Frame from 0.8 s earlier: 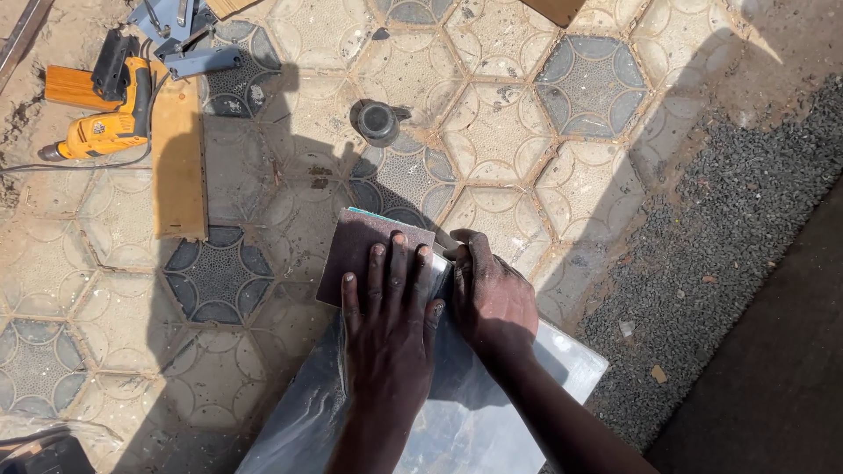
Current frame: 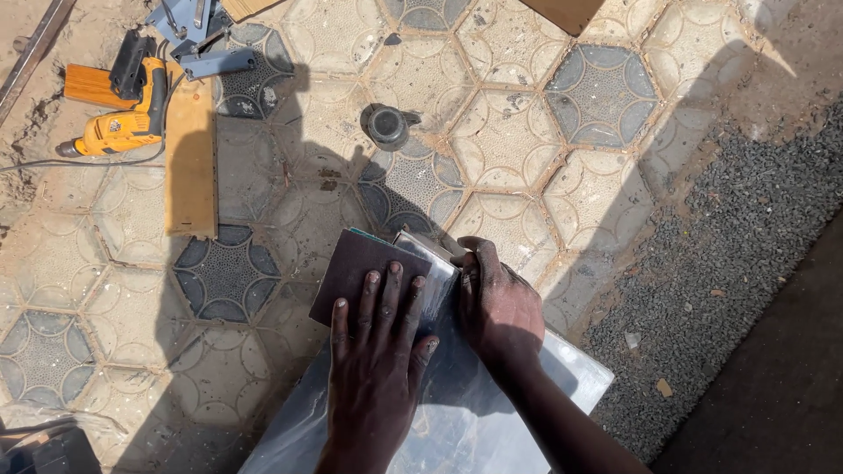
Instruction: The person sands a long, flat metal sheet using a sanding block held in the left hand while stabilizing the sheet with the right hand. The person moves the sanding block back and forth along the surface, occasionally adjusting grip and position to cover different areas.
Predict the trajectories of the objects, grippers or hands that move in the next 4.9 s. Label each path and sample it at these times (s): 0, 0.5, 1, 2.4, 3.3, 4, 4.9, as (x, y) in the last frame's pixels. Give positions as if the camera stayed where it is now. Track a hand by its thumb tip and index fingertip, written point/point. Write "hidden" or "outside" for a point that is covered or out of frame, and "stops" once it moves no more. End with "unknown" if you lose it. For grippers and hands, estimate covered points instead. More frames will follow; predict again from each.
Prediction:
sanding block with dark reddish sandpaper: (369, 280) (378, 279) (392, 283) (373, 318) (299, 360) (290, 362) (324, 302)
left hand: (434, 336)/(419, 278) (440, 337)/(425, 280) (448, 336)/(444, 281) (424, 365)/(422, 315) (330, 387)/(299, 356) (306, 397)/(279, 369) (391, 334)/(372, 293)
right hand: (458, 276)/(463, 250) (456, 279)/(459, 251) (463, 267)/(461, 247) (467, 272)/(464, 242) (460, 176)/(525, 118) (416, 301)/(441, 231) (401, 274)/(416, 227)

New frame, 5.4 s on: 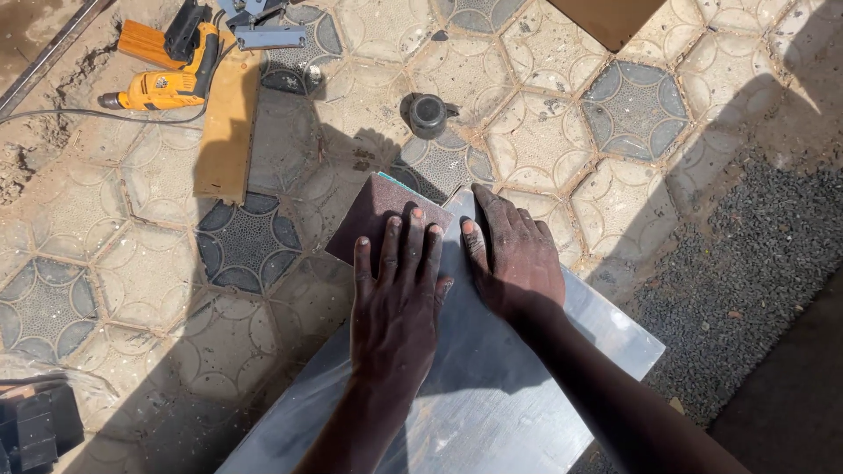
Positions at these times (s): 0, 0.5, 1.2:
sanding block with dark reddish sandpaper: (387, 225) (399, 206) (404, 199)
left hand: (448, 276)/(434, 228) (463, 266)/(447, 214) (458, 257)/(448, 203)

